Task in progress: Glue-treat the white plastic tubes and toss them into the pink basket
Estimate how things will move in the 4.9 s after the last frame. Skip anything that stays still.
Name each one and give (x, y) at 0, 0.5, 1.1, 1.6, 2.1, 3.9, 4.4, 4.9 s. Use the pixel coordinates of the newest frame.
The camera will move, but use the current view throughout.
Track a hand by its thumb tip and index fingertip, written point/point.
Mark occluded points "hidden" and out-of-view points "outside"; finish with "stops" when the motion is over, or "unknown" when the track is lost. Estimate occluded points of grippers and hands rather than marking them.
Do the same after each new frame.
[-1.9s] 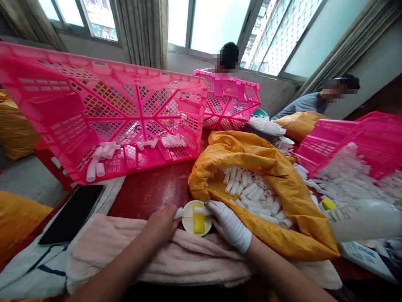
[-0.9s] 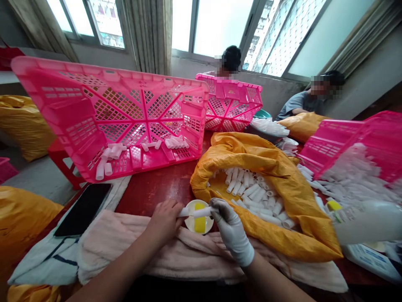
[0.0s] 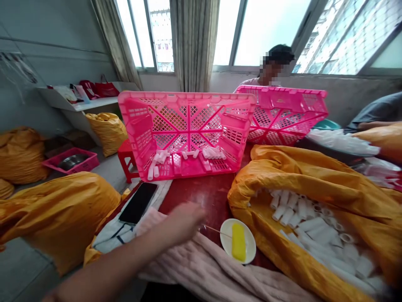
white plastic tube cap: (156, 171) (178, 191) (213, 223) (216, 225) (216, 224) hidden hidden hidden
white plastic tube: hidden hidden (279, 198) (242, 233) (242, 236) hidden hidden hidden
white plastic tube cap: (151, 173) (151, 173) (151, 173) (151, 173) (151, 173) hidden hidden (214, 221)
left hand: (203, 222)/(208, 217) (168, 170)/(165, 173) (214, 227)/(211, 228) (218, 228)/(213, 229) (218, 228)/(213, 228) (166, 183)/(164, 180) unknown

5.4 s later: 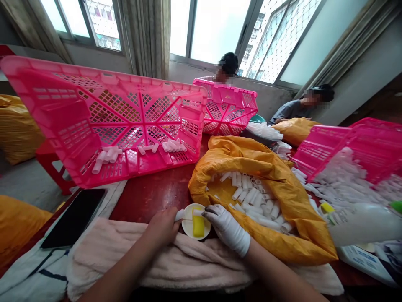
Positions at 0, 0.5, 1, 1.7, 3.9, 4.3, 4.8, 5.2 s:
white plastic tube: (199, 212) (198, 220) (199, 226) hidden hidden hidden hidden hidden
white plastic tube cap: hidden hidden hidden hidden (138, 171) (154, 188) (176, 220) (175, 219)
white plastic tube: hidden hidden hidden hidden hidden (247, 206) (200, 205) (197, 215)
left hand: (179, 219)/(176, 221) (180, 218)/(175, 219) (180, 217)/(174, 218) (180, 215)/(175, 216) (140, 176)/(140, 167) (153, 186)/(154, 183) (179, 221)/(176, 221) (178, 219)/(175, 219)
right hand: (207, 215)/(199, 211) (208, 226)/(201, 220) (209, 231)/(202, 224) (203, 234)/(198, 233) (232, 189)/(233, 186) (239, 207)/(235, 202) (208, 208)/(201, 201) (209, 215)/(200, 213)

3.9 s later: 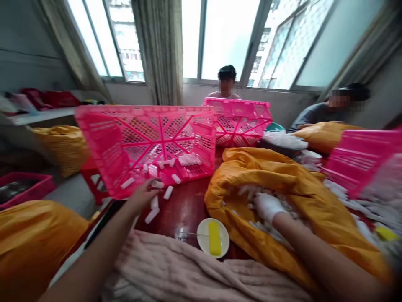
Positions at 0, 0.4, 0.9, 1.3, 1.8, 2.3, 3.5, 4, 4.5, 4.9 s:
white plastic tube cap: (157, 185) (171, 200) (192, 234) (191, 233) (192, 233) (190, 231) hidden hidden hidden hidden
white plastic tube: hidden (266, 223) (216, 220) (212, 230) (213, 245) (213, 230) (219, 248) hidden hidden hidden
white plastic tube cap: (168, 192) (168, 192) (168, 192) (168, 192) (168, 192) (168, 192) (168, 192) (194, 186) (185, 203) (193, 230)
left hand: (159, 189)/(159, 181) (170, 199)/(171, 196) (195, 236)/(192, 236) (194, 234)/(191, 234) (194, 233)/(191, 232) (192, 234)/(193, 228) (218, 255)/(215, 254) (195, 198)/(202, 195) (187, 207)/(184, 210) (193, 235)/(194, 234)
right hand: (250, 203)/(250, 201) (257, 224)/(253, 218) (224, 223)/(217, 215) (225, 231)/(216, 228) (222, 251)/(217, 250) (225, 235)/(223, 225) (223, 236)/(225, 250) (287, 278)/(287, 272) unknown

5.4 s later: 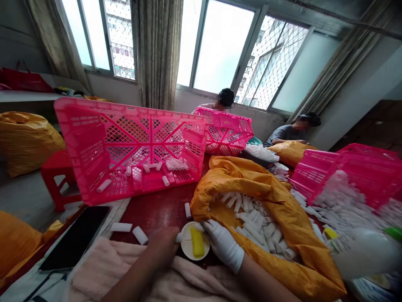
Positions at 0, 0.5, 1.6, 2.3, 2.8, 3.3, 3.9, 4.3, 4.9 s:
white plastic tube: (199, 226) (198, 238) (202, 235) (207, 267) hidden hidden hidden hidden hidden
white plastic tube cap: (188, 210) (188, 210) (188, 210) (188, 210) (181, 220) (173, 232) (179, 231) stops
white plastic tube: hidden hidden hidden hidden hidden hidden (199, 230) (200, 240) hidden
left hand: (176, 242)/(177, 242) (178, 242)/(179, 242) (182, 235)/(181, 235) (211, 285)/(208, 274) (190, 211)/(188, 211) (173, 236)/(174, 234) (180, 235)/(176, 236) (181, 236)/(178, 234) (181, 236)/(175, 238)
right hand: (203, 230)/(198, 228) (208, 241)/(200, 235) (214, 237)/(212, 230) (217, 255)/(214, 265) outside (250, 223)/(252, 223) (207, 232)/(198, 229) (207, 244)/(200, 239) (202, 267)/(196, 266)

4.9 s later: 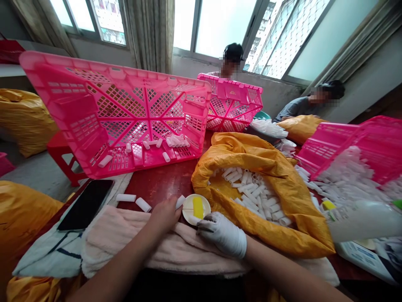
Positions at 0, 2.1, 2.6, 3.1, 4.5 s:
white plastic tube cap: (143, 205) (144, 208) (160, 199) (178, 204) (183, 208)
white plastic tube: hidden hidden (230, 190) hidden (200, 206)
left hand: (182, 206)/(177, 207) (137, 206)/(143, 200) (161, 201)/(160, 203) (181, 207)/(175, 210) (183, 212)/(183, 209)
right hand: (201, 230)/(195, 229) (277, 213)/(274, 209) (232, 195)/(230, 189) unknown

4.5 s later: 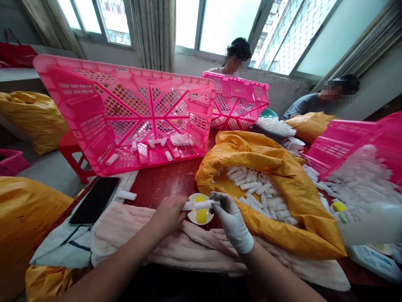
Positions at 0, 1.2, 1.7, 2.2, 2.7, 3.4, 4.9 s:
white plastic tube cap: (187, 206) (195, 241) hidden hidden hidden hidden hidden
white plastic tube: (204, 204) (208, 238) hidden hidden hidden hidden hidden
white plastic tube cap: (127, 195) (127, 195) (137, 191) (181, 203) (184, 202) (184, 202) (257, 246)
white plastic tube: hidden hidden hidden hidden (203, 200) (203, 211) (275, 252)
left hand: (186, 209)/(187, 206) (195, 243)/(200, 234) (135, 195)/(137, 191) (183, 206)/(179, 208) (185, 205)/(180, 207) (185, 205)/(180, 207) (181, 176)/(186, 170)
right hand: (214, 203)/(215, 198) (223, 229)/(220, 232) (336, 279)/(329, 275) (243, 186)/(248, 185) (209, 201)/(204, 200) (210, 212)/(205, 209) (280, 242)/(275, 240)

